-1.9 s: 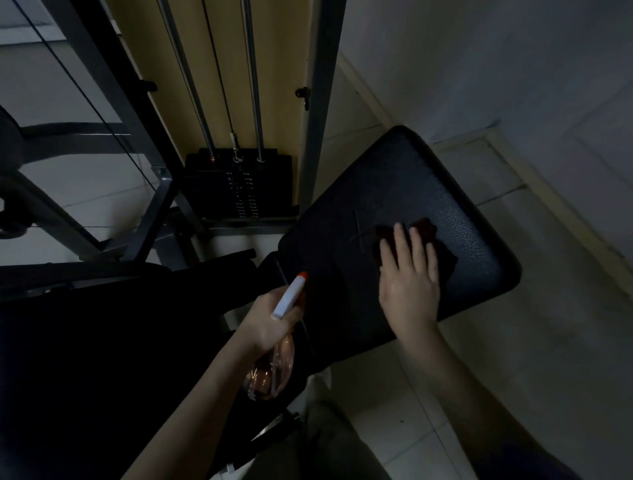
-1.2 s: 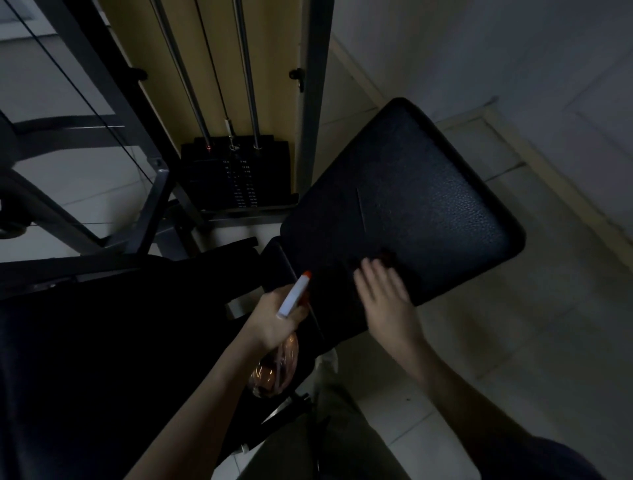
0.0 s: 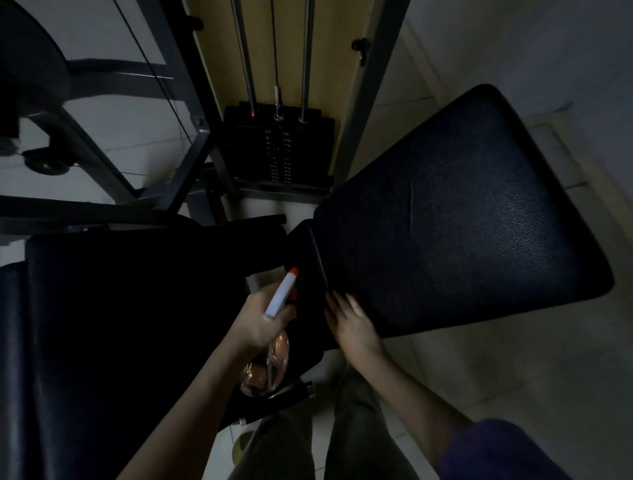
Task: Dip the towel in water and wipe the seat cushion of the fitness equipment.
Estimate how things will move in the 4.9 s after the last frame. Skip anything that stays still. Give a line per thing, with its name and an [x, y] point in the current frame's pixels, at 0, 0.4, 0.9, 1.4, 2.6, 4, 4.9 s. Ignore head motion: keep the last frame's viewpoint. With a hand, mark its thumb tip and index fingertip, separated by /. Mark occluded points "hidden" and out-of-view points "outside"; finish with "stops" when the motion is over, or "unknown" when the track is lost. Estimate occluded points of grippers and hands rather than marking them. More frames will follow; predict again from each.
clear pink spray bottle with white head: [269, 341] [268, 323] [263, 310] [261, 305] [288, 337] outside [606, 438]
dark brown towel: [340, 305] [355, 237] [363, 204] [346, 233] [374, 296] [575, 256] [629, 263]
left hand: [291, 305]/[294, 295] [291, 289]/[291, 278] [283, 276]/[284, 271] [279, 271]/[279, 268] [315, 301]/[311, 277] [612, 434]/[593, 397] [584, 371]/[589, 377]
right hand: [338, 322]/[324, 297] [365, 252]/[359, 235] [369, 233]/[354, 202] [361, 272]/[346, 252] [383, 332]/[365, 314] [579, 262]/[561, 240] [624, 273]/[617, 262]

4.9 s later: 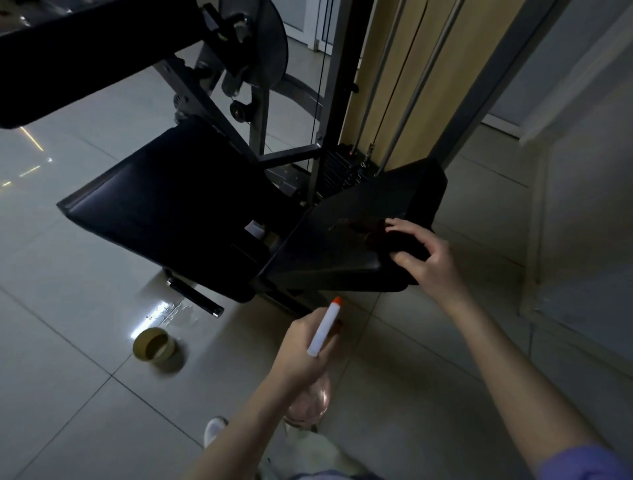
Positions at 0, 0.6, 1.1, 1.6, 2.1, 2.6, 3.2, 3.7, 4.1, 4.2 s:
clear pink spray bottle with white head: [312, 376] [267, 371] [259, 363] [256, 367] [250, 372] [255, 360] [246, 346] [250, 338] [247, 346] [247, 346]
dark brown towel: [394, 243] [385, 255] [366, 264] [336, 260] [331, 262] [291, 265] [265, 270] [266, 269] [260, 269] [254, 272]
left hand: [340, 329]/[338, 332] [290, 318]/[284, 330] [272, 315]/[268, 320] [269, 319]/[264, 326] [267, 324]/[260, 333] [270, 319]/[263, 327] [258, 316]/[256, 317] [258, 308]/[258, 311] [251, 309]/[253, 317] [250, 308]/[251, 316]
right hand: [392, 255]/[383, 231] [378, 275]/[381, 248] [364, 283]/[357, 257] [336, 290]/[320, 265] [346, 288]/[324, 265] [298, 293]/[277, 275] [272, 288]/[257, 277] [271, 284]/[262, 276] [264, 282]/[258, 275] [258, 283]/[251, 275]

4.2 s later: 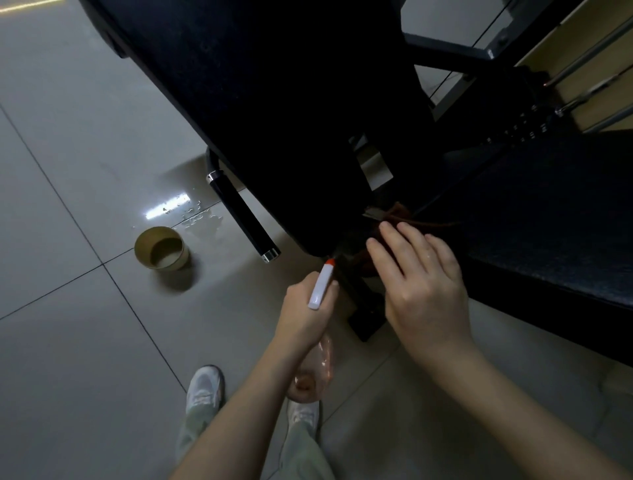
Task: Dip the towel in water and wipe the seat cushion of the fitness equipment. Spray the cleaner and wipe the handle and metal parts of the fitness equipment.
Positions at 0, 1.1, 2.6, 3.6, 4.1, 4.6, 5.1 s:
clear pink spray bottle with white head: [313, 343] [278, 368] hidden hidden hidden hidden hidden
dark brown towel: [396, 228] [334, 226] outside hidden hidden hidden hidden
left hand: [336, 280]/[332, 293] [301, 305]/[294, 317] unknown
right hand: [398, 253]/[383, 229] [341, 261]/[317, 235] unknown

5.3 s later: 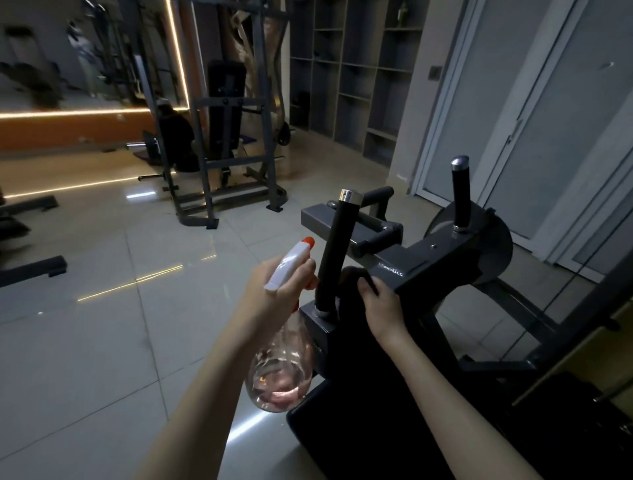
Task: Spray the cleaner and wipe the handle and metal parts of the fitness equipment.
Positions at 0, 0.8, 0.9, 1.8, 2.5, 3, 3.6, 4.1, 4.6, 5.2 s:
clear pink spray bottle with white head: [282, 339] [245, 347] [246, 348] [239, 354] [238, 363] [248, 356] [252, 364] [264, 358] [261, 362] [254, 368]
dark brown towel: [356, 284] [332, 272] [334, 288] [317, 273] [350, 277] [351, 247] [352, 214] [376, 208] [345, 207] [333, 217]
left hand: [310, 261]/[314, 276] [281, 275]/[286, 291] [284, 275]/[285, 291] [268, 285]/[273, 298] [274, 291]/[275, 308] [282, 289]/[285, 301] [286, 293]/[287, 308] [305, 289]/[308, 299] [303, 292]/[304, 306] [298, 294]/[295, 309]
right hand: [362, 277]/[354, 282] [324, 268]/[342, 252] [326, 292]/[342, 274] [307, 291]/[309, 289] [351, 275]/[345, 281] [358, 242]/[355, 252] [363, 197]/[351, 216] [389, 189]/[384, 194] [344, 187]/[344, 193] [319, 248]/[308, 242]

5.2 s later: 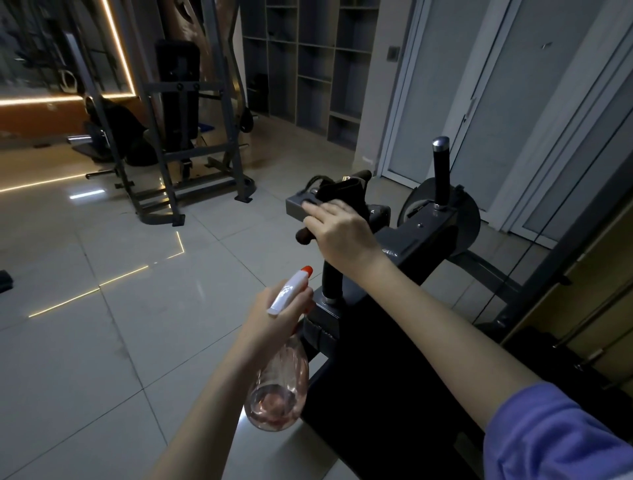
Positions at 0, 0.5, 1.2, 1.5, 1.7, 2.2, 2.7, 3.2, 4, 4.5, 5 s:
clear pink spray bottle with white head: [278, 363] [270, 369] [265, 370] [260, 370] [262, 371] [276, 369] [275, 384] [348, 369] [395, 313] [385, 306] [387, 305]
dark brown towel: [334, 205] [330, 229] [329, 282] [333, 309] [366, 264] [351, 294] [366, 294] [379, 261] [400, 241] [401, 241] [345, 222]
left hand: [314, 284]/[308, 300] [301, 290]/[302, 299] [299, 293]/[301, 305] [292, 294]/[295, 303] [292, 295]/[295, 304] [315, 298]/[310, 311] [319, 318]/[319, 331] [386, 294]/[379, 312] [390, 246]/[386, 240] [376, 248]/[382, 253] [381, 251]/[373, 254]
right hand: [322, 237]/[312, 232] [321, 248]/[321, 245] [317, 299]/[318, 305] [338, 303]/[336, 300] [360, 258]/[353, 275] [348, 293]/[352, 301] [358, 294]/[358, 295] [383, 267]/[381, 255] [400, 242]/[400, 228] [401, 245]/[400, 230] [346, 220]/[342, 214]

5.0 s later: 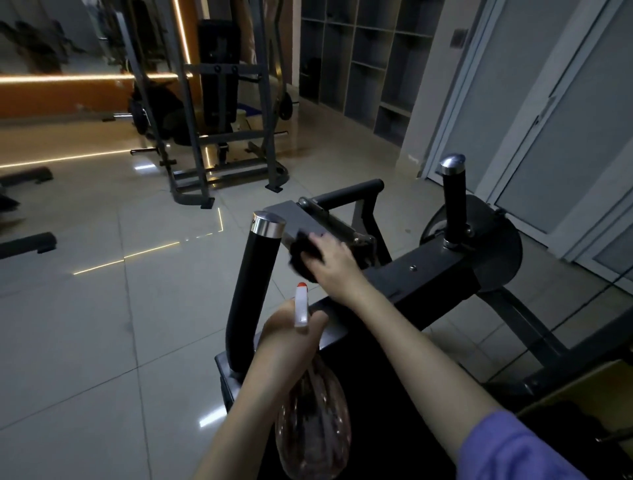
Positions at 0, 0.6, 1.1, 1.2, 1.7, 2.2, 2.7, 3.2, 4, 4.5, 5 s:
clear pink spray bottle with white head: [311, 394] [313, 394] [313, 393] [314, 394] [313, 394] [314, 392] [315, 393] [322, 367] [374, 258] [385, 246] [381, 255]
dark brown towel: [307, 253] [310, 271] [298, 268] [297, 259] [315, 254] [336, 246] [337, 263] [377, 286] [404, 265] [412, 267] [411, 267]
left hand: [324, 312]/[314, 312] [310, 311]/[309, 303] [306, 312]/[311, 309] [307, 316]/[307, 316] [311, 315]/[315, 321] [307, 307]/[316, 321] [317, 308]/[309, 318] [344, 287]/[339, 291] [440, 194]/[420, 211] [447, 181]/[435, 203] [448, 207]/[432, 220]
right hand: [305, 253]/[308, 241] [314, 281]/[300, 260] [299, 263]/[292, 255] [303, 252]/[293, 247] [322, 242]/[317, 235] [345, 244]/[343, 239] [351, 277]/[337, 254] [374, 288]/[377, 274] [408, 266]/[409, 270] stops

